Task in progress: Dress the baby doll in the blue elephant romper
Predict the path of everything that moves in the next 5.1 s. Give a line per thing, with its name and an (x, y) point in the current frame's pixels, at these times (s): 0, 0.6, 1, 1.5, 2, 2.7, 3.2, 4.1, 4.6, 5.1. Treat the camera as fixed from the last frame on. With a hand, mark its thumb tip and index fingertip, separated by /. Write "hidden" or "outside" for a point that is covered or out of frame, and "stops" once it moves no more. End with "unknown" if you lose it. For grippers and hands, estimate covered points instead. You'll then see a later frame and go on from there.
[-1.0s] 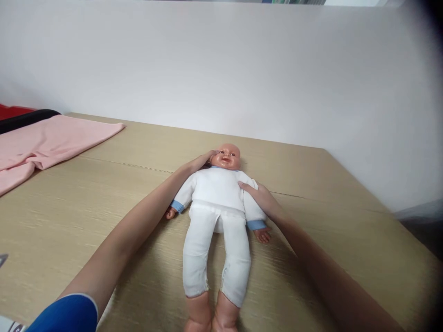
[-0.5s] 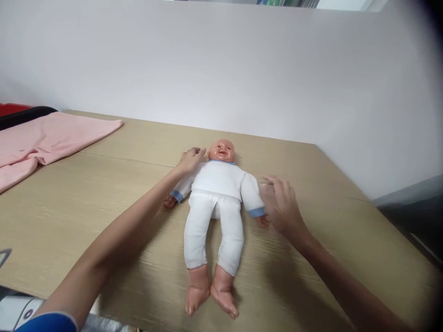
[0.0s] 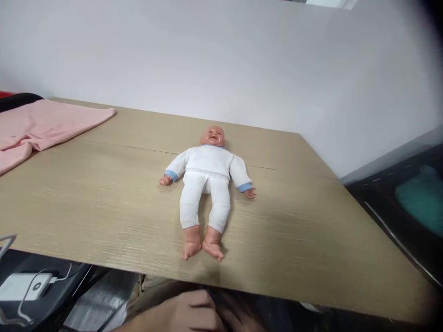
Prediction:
blue elephant romper: hidden (216, 309) (218, 314) outside outside (200, 280) (215, 277) (211, 232) stops
left hand: outside (192, 314)/(194, 303) outside outside/(244, 315) (224, 283)/(207, 270) (206, 255)/(200, 249) (168, 289)/(174, 272) (185, 237)/(191, 245) (202, 213)/(193, 219) (190, 216)/(190, 208)
right hand: (217, 310)/(209, 291) outside/(226, 317) (245, 292)/(241, 286) outside outside (220, 303)/(225, 265) (219, 329)/(203, 296) unknown

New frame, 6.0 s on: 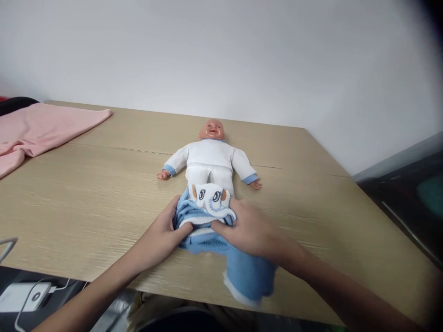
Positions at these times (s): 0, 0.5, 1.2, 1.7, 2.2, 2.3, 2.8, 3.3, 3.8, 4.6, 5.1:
blue elephant romper: (218, 234) (209, 249) (213, 227) (210, 215) (213, 220) (215, 222) (219, 225) (217, 227) (218, 221) (221, 213) (225, 224)
left hand: (195, 220)/(196, 202) (187, 243)/(189, 225) (187, 221)/(189, 205) (184, 215)/(184, 209) (189, 187)/(190, 181) (199, 190)/(204, 174) (223, 206)/(224, 201) (216, 203)/(213, 201) (203, 224)/(206, 222) (212, 219)/(212, 217) (217, 227)/(217, 219)
right hand: (212, 220)/(215, 220) (209, 238)/(204, 228) (209, 221)/(206, 215) (204, 219)/(200, 198) (237, 215)/(235, 203) (238, 211)/(239, 200) (239, 224)/(236, 222) (237, 229)/(215, 211) (237, 211)/(222, 208) (229, 220)/(225, 212) (228, 229)/(224, 215)

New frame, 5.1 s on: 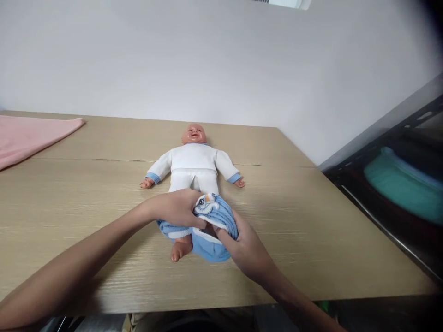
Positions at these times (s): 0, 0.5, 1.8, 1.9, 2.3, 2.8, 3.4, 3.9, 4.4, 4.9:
blue elephant romper: (213, 224) (212, 238) (208, 223) (207, 223) (205, 224) (206, 215) (204, 216) (198, 214) (196, 207) (193, 187)
left hand: (205, 228)/(205, 220) (192, 237)/(205, 218) (202, 228)/(214, 209) (202, 226)/(213, 209) (206, 219)/(217, 201) (202, 216)/(214, 201) (205, 228)/(212, 202) (182, 214)/(179, 206) (180, 198)/(177, 186) (181, 165)/(179, 171)
right hand: (216, 229)/(212, 215) (216, 250)/(213, 233) (223, 219)/(219, 209) (223, 216)/(219, 206) (224, 217)/(223, 205) (222, 224)/(227, 210) (228, 209)/(222, 210) (220, 198)/(224, 202) (213, 185)/(215, 188) (210, 164)/(213, 170)

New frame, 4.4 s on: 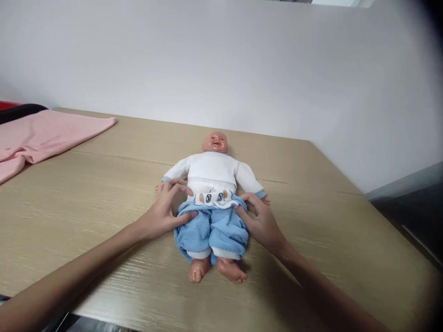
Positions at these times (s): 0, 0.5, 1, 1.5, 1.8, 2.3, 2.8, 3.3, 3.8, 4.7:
blue elephant romper: (211, 223) (210, 199) (212, 199) (212, 205) (213, 209) (213, 200) (214, 201) (213, 204) (214, 199) (217, 205)
left hand: (195, 210)/(193, 197) (200, 175)/(196, 179) (200, 171)/(196, 172) (192, 204)/(196, 191) (188, 229)/(202, 190) (195, 173)/(195, 178) (193, 182)/(196, 180) (194, 175)/(191, 177) (201, 158)/(198, 167) (195, 171)/(197, 175)
right hand: (232, 202)/(234, 205) (232, 177)/(234, 183) (227, 172)/(226, 174) (238, 186)/(237, 193) (234, 189)/(234, 195) (235, 176)/(238, 184) (241, 184)/(235, 186) (239, 185)/(240, 189) (229, 171)/(229, 175) (244, 179)/(241, 184)

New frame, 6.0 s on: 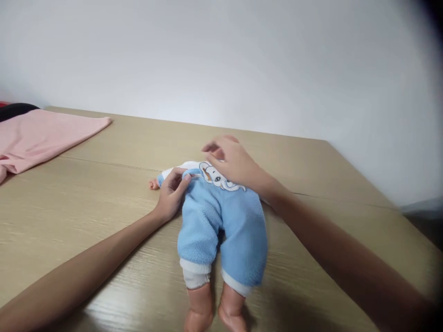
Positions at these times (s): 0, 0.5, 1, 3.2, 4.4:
left hand: (191, 175)/(191, 178) (189, 177)/(192, 181) (182, 189)/(186, 188) (211, 162)/(208, 167) (201, 180)/(205, 175)
right hand: (208, 154)/(203, 152) (179, 173)/(173, 173) (205, 167)/(191, 164) (211, 173)/(212, 169) (257, 183)/(261, 185)

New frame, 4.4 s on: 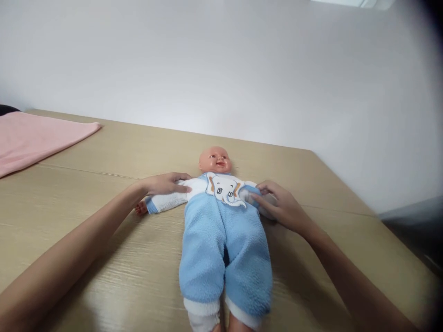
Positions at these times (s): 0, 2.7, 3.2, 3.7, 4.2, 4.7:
blue elephant romper: (224, 240) (223, 246) (222, 246) (224, 253) (224, 246) (220, 245)
left hand: (194, 191)/(198, 185) (232, 181)/(240, 178) (231, 182)/(240, 180) (234, 197)/(233, 189) outside/(191, 274) (193, 329)/(177, 297)

